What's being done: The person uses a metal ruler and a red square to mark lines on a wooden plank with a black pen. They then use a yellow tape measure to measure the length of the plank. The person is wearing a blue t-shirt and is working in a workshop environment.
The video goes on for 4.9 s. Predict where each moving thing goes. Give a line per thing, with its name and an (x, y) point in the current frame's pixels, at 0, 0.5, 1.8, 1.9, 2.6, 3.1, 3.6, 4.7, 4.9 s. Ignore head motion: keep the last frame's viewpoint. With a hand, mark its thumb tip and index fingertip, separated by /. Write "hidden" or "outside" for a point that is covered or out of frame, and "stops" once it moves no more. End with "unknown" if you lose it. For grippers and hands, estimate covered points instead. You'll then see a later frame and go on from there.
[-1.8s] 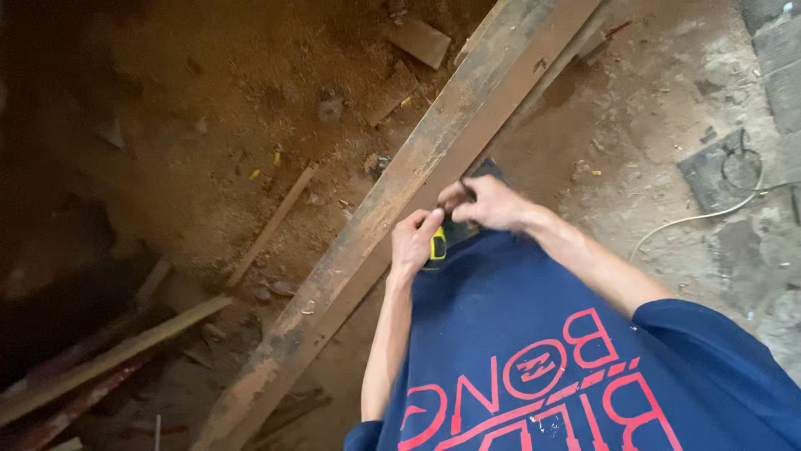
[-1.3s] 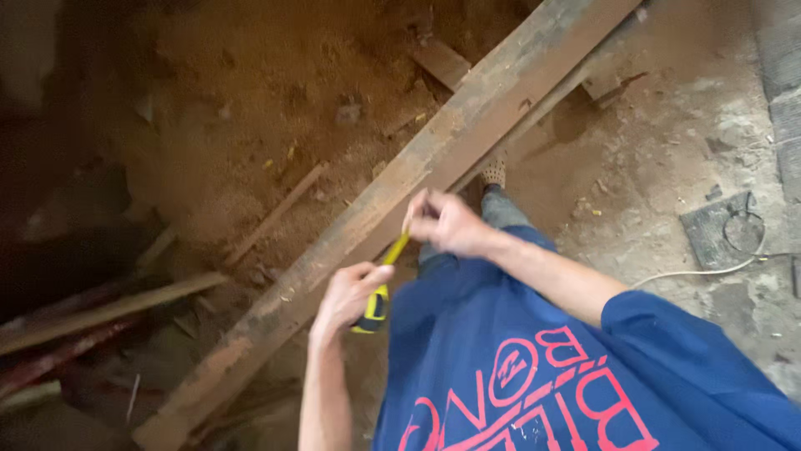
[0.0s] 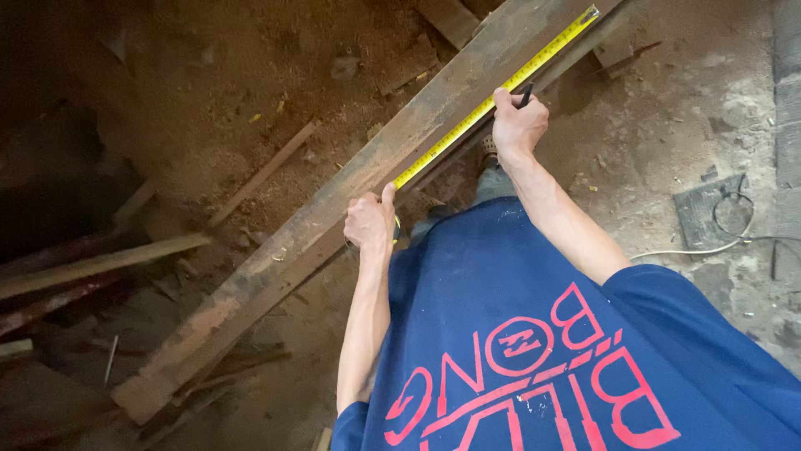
black pen: (526, 96) (409, 176) hidden hidden hidden hidden hidden hidden hidden
yellow and black tape measure: (392, 228) (388, 222) (313, 301) (312, 306) (308, 308) (297, 317) (292, 320) (429, 280) (413, 198)
long brown wooden plank: (432, 140) (432, 140) (432, 140) (432, 140) (432, 140) (432, 140) (432, 140) (394, 185) (418, 138)
left hand: (392, 186)/(376, 202) (392, 183)/(378, 203) (313, 277)/(310, 287) (309, 283)/(306, 292) (294, 281)/(288, 292) (285, 288)/(282, 297) (286, 294)/(286, 299) (388, 278)/(399, 264) (368, 183)/(398, 182)
right hand: (501, 88)/(504, 104) (404, 178)/(416, 172) unknown

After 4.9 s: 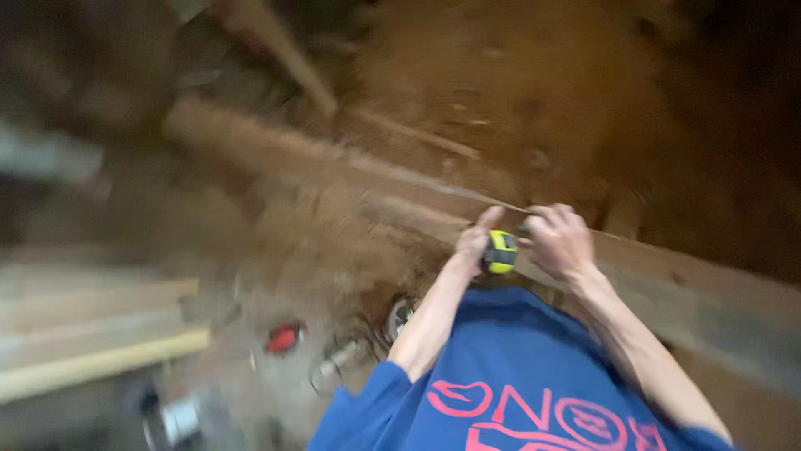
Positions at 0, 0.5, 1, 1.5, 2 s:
black pen: hidden (538, 156) (341, 58) (321, 136) (214, 153)
yellow and black tape measure: (499, 252) (443, 184) (347, 192) (307, 181) (240, 170)
long brown wooden plank: (544, 234) (465, 155) (296, 58) (259, 149) (154, 131)
left hand: (496, 212)/(505, 235) (442, 142)/(449, 140) (337, 153)/(349, 144) (282, 148)/(302, 154) (211, 149)/(233, 154)
right hand: (524, 245)/(532, 232) (516, 174)/(534, 152) (336, 82)/(343, 75) (325, 147)/(327, 135) (195, 141)/(204, 140)

